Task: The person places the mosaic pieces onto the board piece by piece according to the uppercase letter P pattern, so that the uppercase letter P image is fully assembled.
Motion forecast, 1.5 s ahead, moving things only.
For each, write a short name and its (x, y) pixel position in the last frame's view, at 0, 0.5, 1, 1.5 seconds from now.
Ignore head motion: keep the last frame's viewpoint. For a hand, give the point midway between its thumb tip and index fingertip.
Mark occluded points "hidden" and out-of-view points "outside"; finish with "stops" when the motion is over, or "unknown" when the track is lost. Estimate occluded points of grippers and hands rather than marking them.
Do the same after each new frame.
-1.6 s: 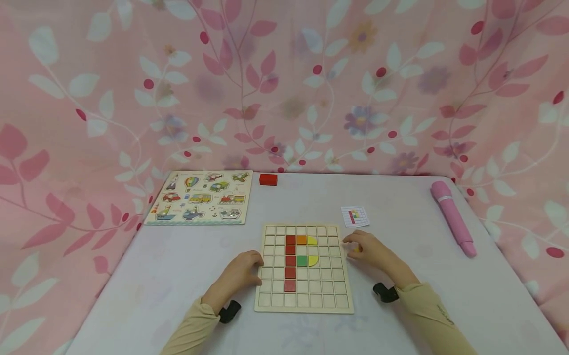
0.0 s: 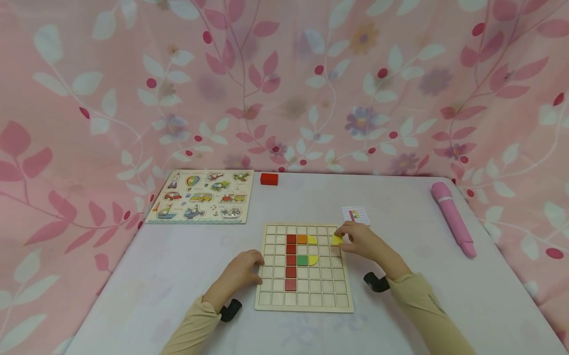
yellow square mosaic tile: (337, 240) (321, 240) (314, 251) (314, 250)
right hand: (335, 243) (319, 243) (312, 252) (313, 254)

